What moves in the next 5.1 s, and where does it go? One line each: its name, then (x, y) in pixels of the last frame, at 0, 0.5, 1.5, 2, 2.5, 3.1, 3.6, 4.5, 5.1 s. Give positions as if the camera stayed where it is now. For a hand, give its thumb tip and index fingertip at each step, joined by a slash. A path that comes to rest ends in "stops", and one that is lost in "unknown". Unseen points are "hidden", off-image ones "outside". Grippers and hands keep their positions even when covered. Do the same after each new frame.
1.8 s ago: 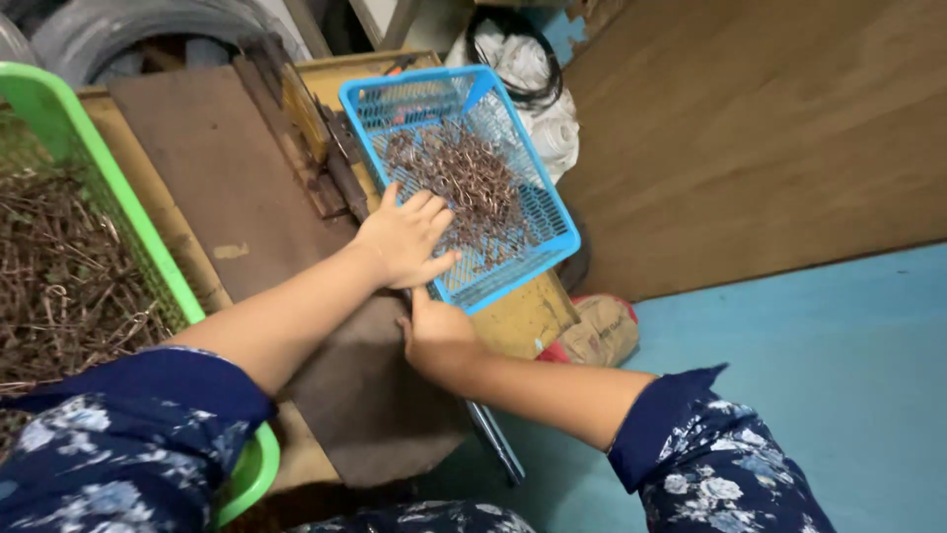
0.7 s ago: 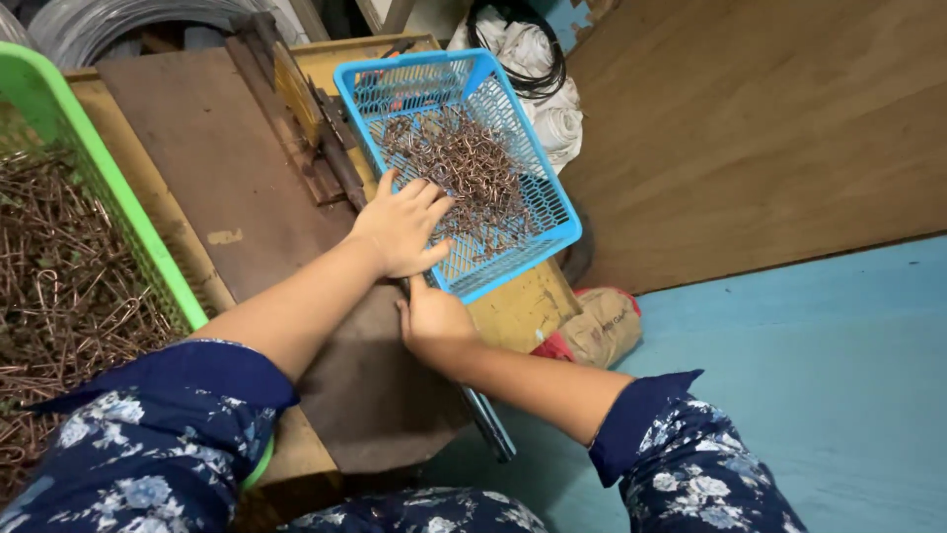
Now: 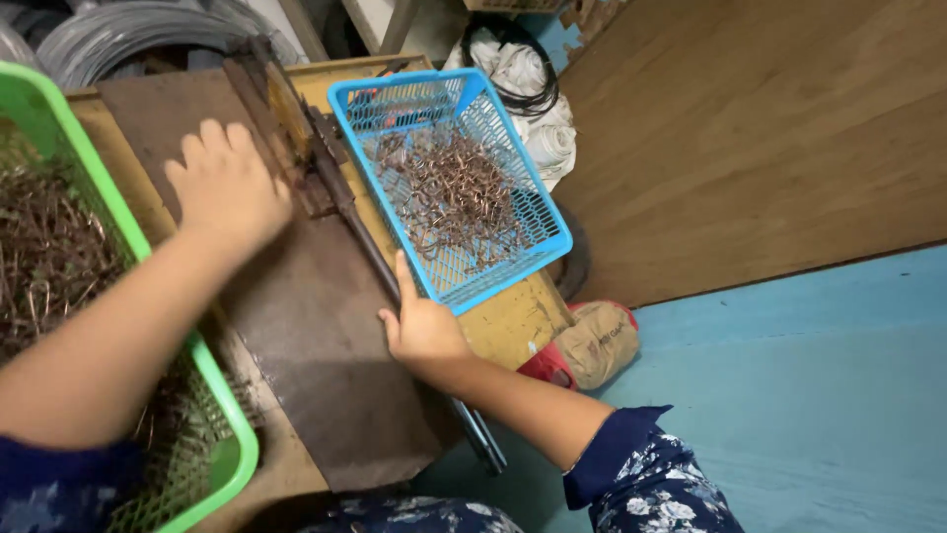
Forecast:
long metal cutter lever: (389, 278) (384, 277) (405, 231) (378, 272) (379, 275) (388, 254) stops
bent copper wire piece: (302, 172) (295, 167) (298, 193) hidden hidden hidden hidden hidden hidden
left hand: (284, 182)/(236, 149) (274, 163)/(278, 159) (284, 191)/(281, 193) (285, 131)/(294, 97) (250, 218)/(249, 201) (141, 248)/(117, 219) (148, 280)/(99, 241) (84, 266)/(110, 243) (136, 273)/(133, 243)
right hand: (382, 315)/(403, 252) (385, 318)/(387, 255) (422, 275)/(400, 196) (391, 317)/(383, 250) (392, 322)/(385, 255) (404, 306)/(396, 241) stops

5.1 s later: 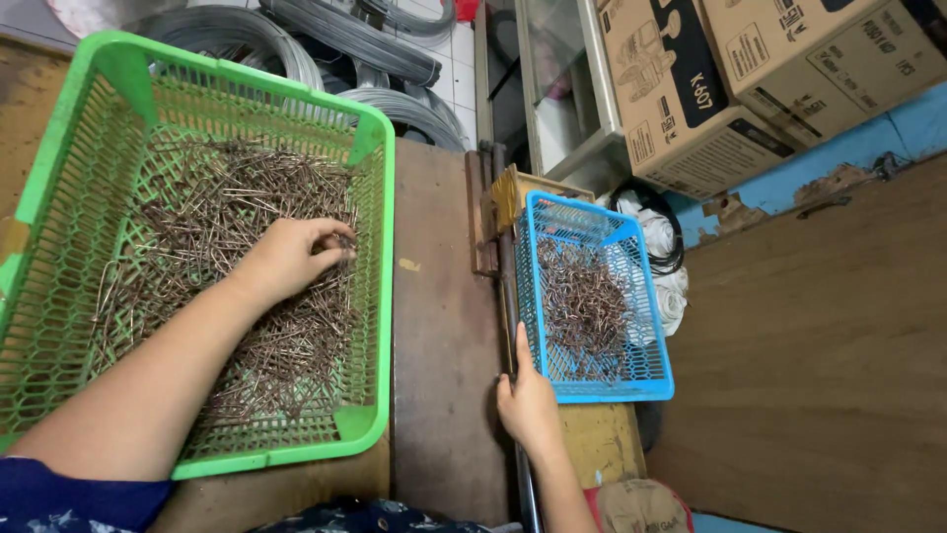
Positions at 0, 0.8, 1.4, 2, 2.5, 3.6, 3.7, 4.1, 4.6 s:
long metal cutter lever: (512, 323) (511, 324) (525, 328) (548, 315) (536, 320) (513, 342) (511, 342) (503, 344) (499, 354)
bent copper wire piece: (351, 247) (354, 230) (461, 219) (466, 226) (482, 231) (508, 231) stops
left hand: (351, 257)/(357, 238) (344, 241)/(354, 232) (433, 229)/(437, 224) (439, 228)/(439, 226) (465, 231)/(464, 224) (567, 329)/(576, 293) (567, 331)/(574, 295) (558, 337)/(565, 304) (555, 343)/(567, 309)
right hand: (506, 379)/(523, 323) (504, 379)/(522, 323) (517, 376)/(532, 317) (546, 372)/(554, 308) (531, 376)/(540, 316) (503, 372)/(513, 347) (498, 374)/(512, 348) (496, 377)/(507, 346) (492, 387)/(507, 355)

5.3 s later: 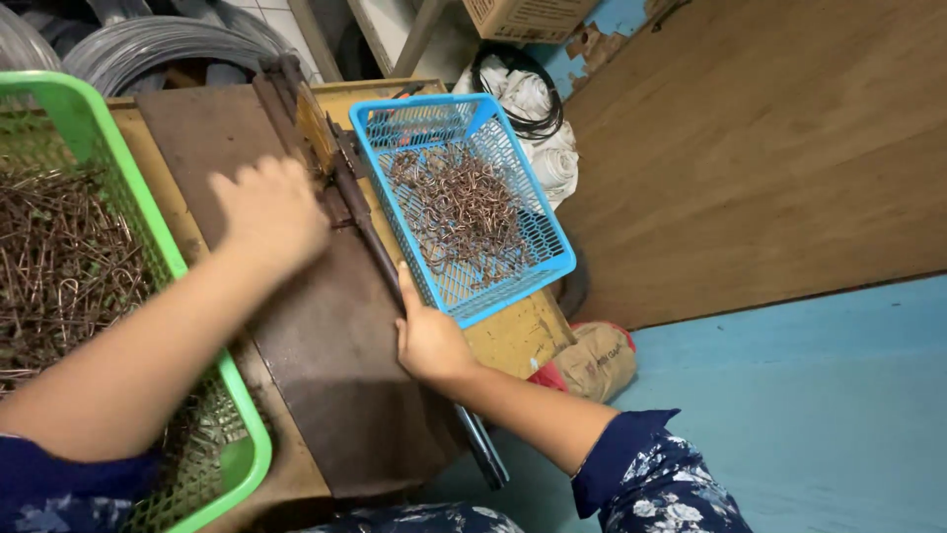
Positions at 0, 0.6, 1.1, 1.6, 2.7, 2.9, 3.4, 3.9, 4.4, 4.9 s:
long metal cutter lever: (397, 289) (403, 276) (421, 226) (395, 282) (401, 265) stops
left hand: (318, 207)/(287, 178) (290, 172)/(287, 172) (298, 195)/(297, 184) (237, 201)/(238, 218) (136, 234)/(104, 197) (123, 244)/(70, 204) (171, 273)/(95, 232) (153, 288)/(127, 277) (102, 254)/(106, 225) (136, 258)/(142, 256)
right hand: (401, 324)/(404, 267) (410, 327)/(407, 262) (432, 273)/(429, 210) (400, 324)/(400, 263) (412, 312)/(413, 253) stops

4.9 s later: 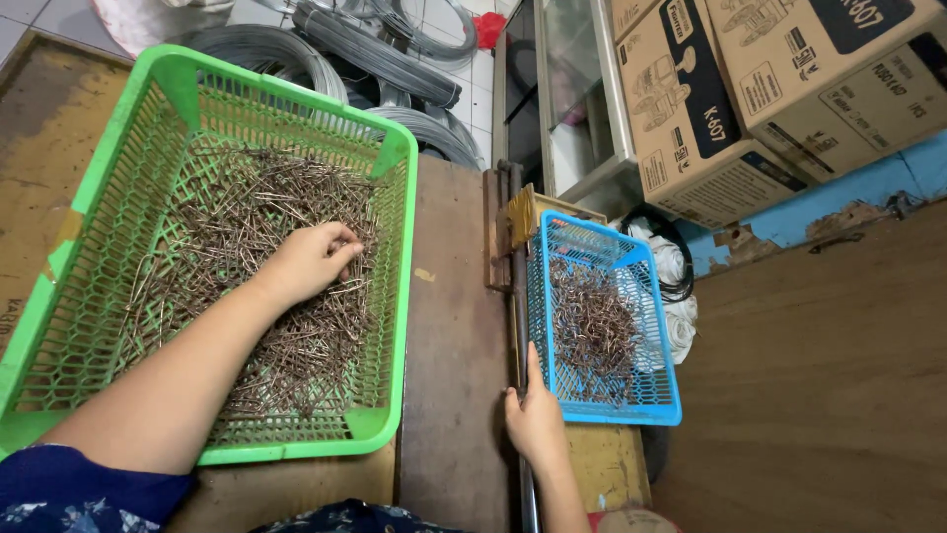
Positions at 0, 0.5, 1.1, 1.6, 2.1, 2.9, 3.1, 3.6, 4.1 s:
left hand: (361, 249)/(360, 250) (331, 205)/(329, 206) (348, 231)/(355, 212) (347, 232)/(356, 224) (343, 233)/(354, 220) (333, 230)/(350, 225) (349, 254)/(349, 218) (340, 228)/(352, 218) (326, 215)/(339, 228)

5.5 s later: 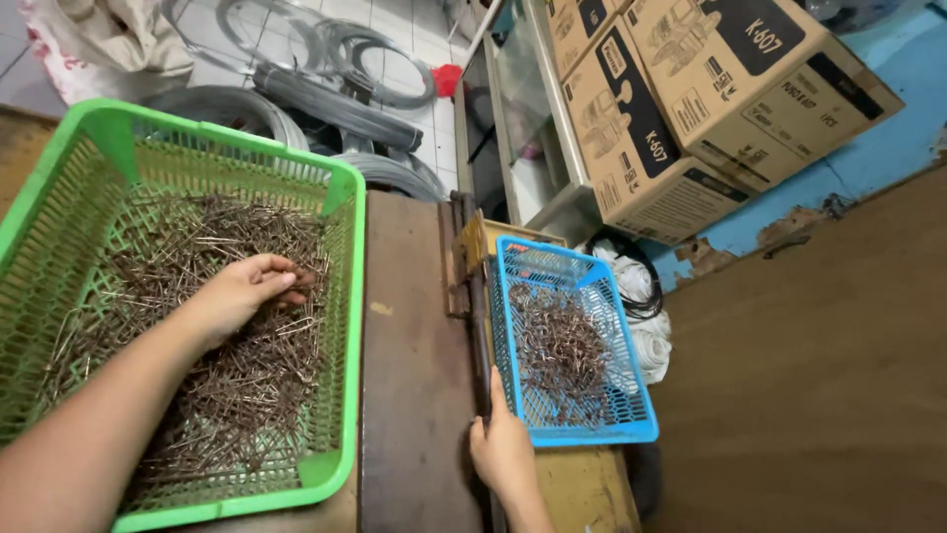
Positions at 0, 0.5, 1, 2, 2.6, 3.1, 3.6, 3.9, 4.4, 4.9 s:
long metal cutter lever: (487, 370) (487, 368) (489, 375) (488, 376) (519, 360) (518, 357) (517, 360) (517, 358) (510, 372) (492, 378)
bent copper wire piece: (302, 275) (299, 276) (307, 295) (326, 293) (447, 263) (454, 258) (458, 262) (466, 263) (481, 262) (481, 265)
left hand: (293, 278)/(303, 275) (294, 279)/(307, 273) (303, 292)/(311, 282) (311, 300)/(315, 285) (415, 271)/(420, 266) (414, 278)/(421, 274) (412, 285)/(420, 282) (424, 280)/(432, 275) (444, 278)/(447, 269) (440, 292)/(432, 255)
right hand: (479, 421)/(498, 366) (481, 420)/(497, 363) (483, 421)/(501, 366) (476, 424)/(498, 370) (515, 407)/(523, 345) (518, 408)/(528, 350) (517, 414)/(527, 354) (516, 412)/(526, 355) (502, 422)/(515, 363) (489, 423)/(503, 368)

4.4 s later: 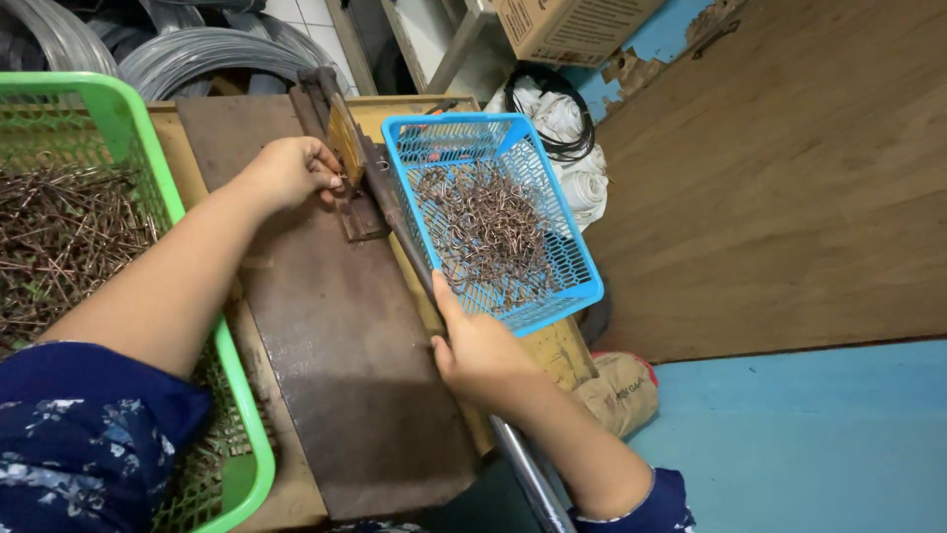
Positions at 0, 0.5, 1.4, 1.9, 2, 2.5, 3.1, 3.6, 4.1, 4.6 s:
long metal cutter lever: (434, 289) (417, 297) (422, 309) (423, 314) (425, 314) (422, 311) (416, 299) (439, 287) (449, 253) (413, 306)
bent copper wire piece: (345, 178) (342, 185) (342, 185) (342, 185) (342, 185) (342, 185) (349, 186) (342, 193) (317, 244) hidden
left hand: (337, 184)/(338, 172) (337, 204)/(312, 159) (483, 267)/(467, 228) (478, 274)/(463, 243) (474, 274)/(465, 242) (473, 276)/(473, 234) (336, 193)/(315, 152) (318, 186)/(325, 185) (305, 252)/(291, 240) (305, 140)/(298, 98)
right hand: (437, 346)/(438, 275) (425, 348)/(428, 282) (426, 361)/(430, 301) (418, 356)/(428, 304) (424, 354)/(432, 309) (421, 352)/(428, 307) (422, 354)/(428, 293) (446, 344)/(445, 271) (461, 312)/(457, 234) (415, 353)/(422, 286)

